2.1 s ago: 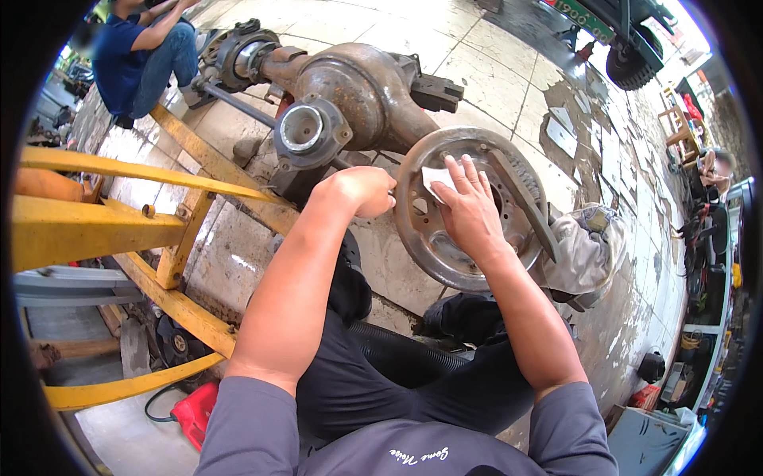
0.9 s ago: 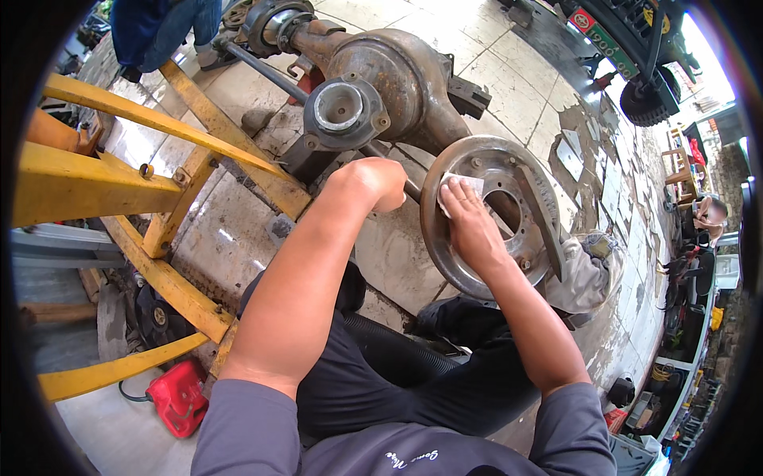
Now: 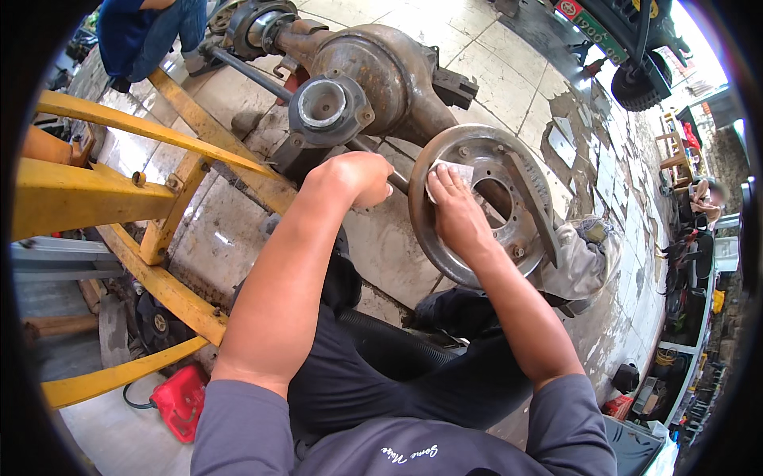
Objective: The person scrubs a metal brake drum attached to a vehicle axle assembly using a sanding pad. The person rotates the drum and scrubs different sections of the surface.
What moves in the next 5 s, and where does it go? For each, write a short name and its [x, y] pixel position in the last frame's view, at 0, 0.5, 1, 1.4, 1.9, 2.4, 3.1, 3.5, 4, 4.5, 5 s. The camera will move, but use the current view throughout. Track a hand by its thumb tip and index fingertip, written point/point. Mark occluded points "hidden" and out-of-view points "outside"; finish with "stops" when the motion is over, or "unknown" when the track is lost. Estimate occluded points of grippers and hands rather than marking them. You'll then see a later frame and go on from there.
white sanding pad: [451, 177] [451, 176] [451, 176] [452, 173] [450, 176] [447, 176] [447, 175] [458, 176] [452, 179] [465, 176] [466, 175]

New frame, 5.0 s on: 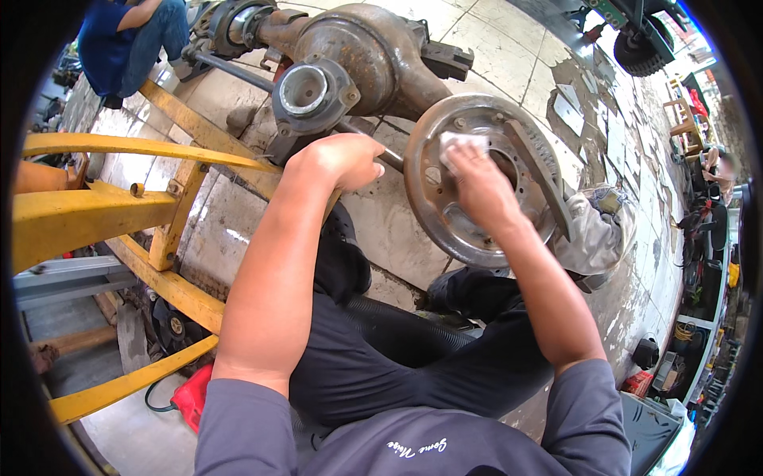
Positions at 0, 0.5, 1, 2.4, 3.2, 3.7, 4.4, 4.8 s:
white sanding pad: [464, 149] [464, 148] [471, 148] [483, 139] [484, 153] [486, 150] [484, 150] [486, 143]
left hand: [374, 170]/[374, 151] [372, 172]/[371, 151] [376, 171]/[372, 151] [379, 173]/[376, 155] [388, 171]/[384, 151] [387, 175]/[385, 156] [385, 176]/[381, 157] [390, 175]/[382, 164]
right hand: [461, 173]/[447, 149] [461, 174]/[450, 149] [462, 172]/[453, 151] [488, 161]/[479, 141] [477, 173]/[471, 143] [483, 176]/[475, 141] [479, 173]/[471, 140] [480, 170]/[473, 138]

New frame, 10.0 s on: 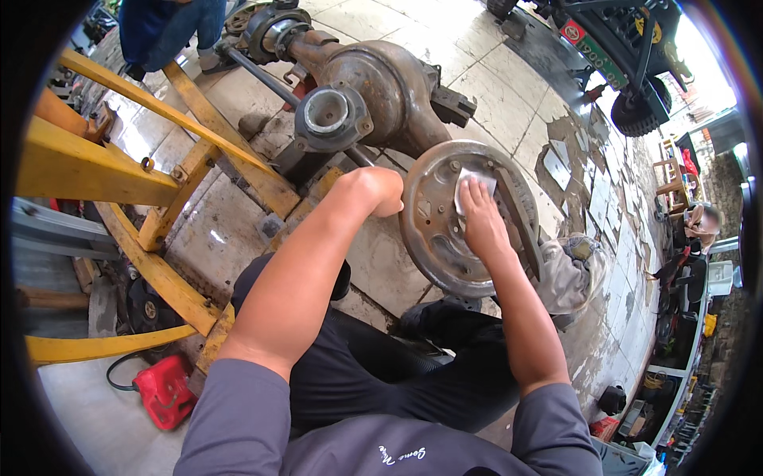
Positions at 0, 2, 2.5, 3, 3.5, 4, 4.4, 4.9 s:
white sanding pad: [475, 188] [460, 201] [456, 196] [450, 202] [453, 199] [456, 197] [449, 204] [459, 195]
right hand: [472, 213]/[467, 182] [456, 222]/[452, 194] [449, 217]/[448, 188] [445, 220]/[442, 192] unknown

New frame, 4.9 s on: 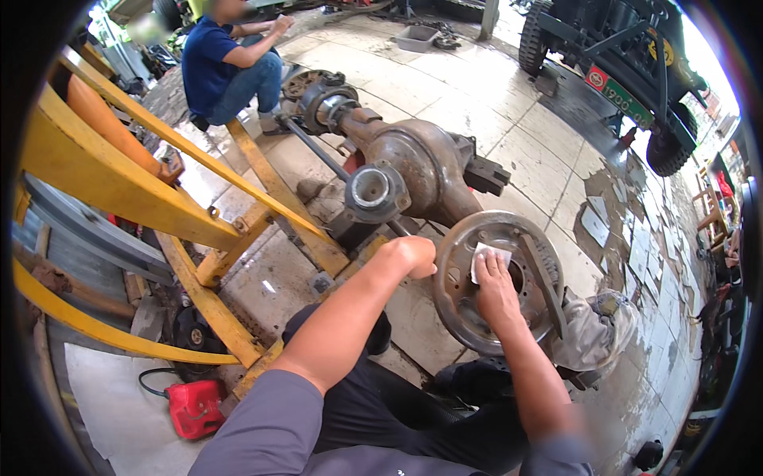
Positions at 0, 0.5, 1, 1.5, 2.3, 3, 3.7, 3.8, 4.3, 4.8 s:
white sanding pad: [490, 261] [491, 260] [486, 261] [480, 266] [500, 259] [506, 259] [504, 253] [502, 259] [503, 255] [504, 261]
right hand: [487, 283]/[483, 258] [487, 282]/[484, 256] [482, 281]/[478, 256] [480, 284]/[476, 260] [494, 279]/[492, 252] stops

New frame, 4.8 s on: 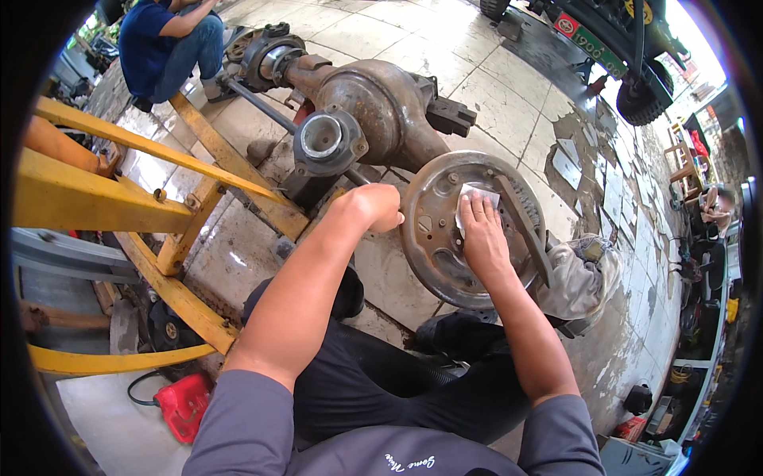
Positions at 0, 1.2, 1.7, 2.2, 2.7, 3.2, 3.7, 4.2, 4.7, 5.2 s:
white sanding pad: [477, 205] [473, 206] [475, 197] [489, 194] [486, 193] [481, 199] [484, 198] [481, 197] [475, 196] [466, 195]
right hand: [471, 225]/[468, 195] [473, 226]/[466, 195] [471, 221]/[467, 189] [485, 218]/[479, 183] [482, 221]/[469, 189] [480, 223]/[465, 192] [480, 222]/[468, 193] [481, 223]/[465, 192] [472, 223]/[458, 195] [468, 223]/[450, 196]

